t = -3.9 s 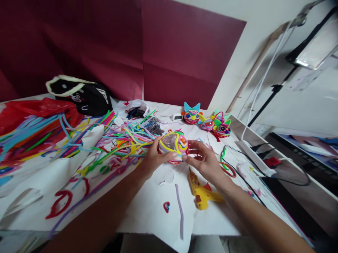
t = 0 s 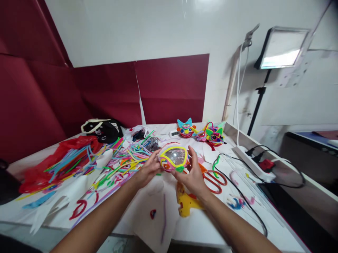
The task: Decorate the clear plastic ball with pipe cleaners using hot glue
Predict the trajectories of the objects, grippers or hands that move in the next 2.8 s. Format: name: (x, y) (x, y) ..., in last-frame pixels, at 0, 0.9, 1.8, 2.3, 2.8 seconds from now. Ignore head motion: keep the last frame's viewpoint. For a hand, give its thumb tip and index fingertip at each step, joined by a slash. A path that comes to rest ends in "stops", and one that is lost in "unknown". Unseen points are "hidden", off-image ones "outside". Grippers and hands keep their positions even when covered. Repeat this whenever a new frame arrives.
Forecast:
clear plastic ball decorated with pipe cleaners: (174, 159) (163, 148) (156, 150) (155, 148) (150, 146)
left hand: (160, 164)/(164, 150) (159, 156)/(154, 142) (149, 156)/(149, 143) (147, 155)/(148, 143) (145, 152)/(144, 143)
right hand: (171, 171)/(188, 145) (176, 169)/(185, 151) (175, 179)/(169, 177) (174, 180)/(169, 179) (171, 185)/(165, 185)

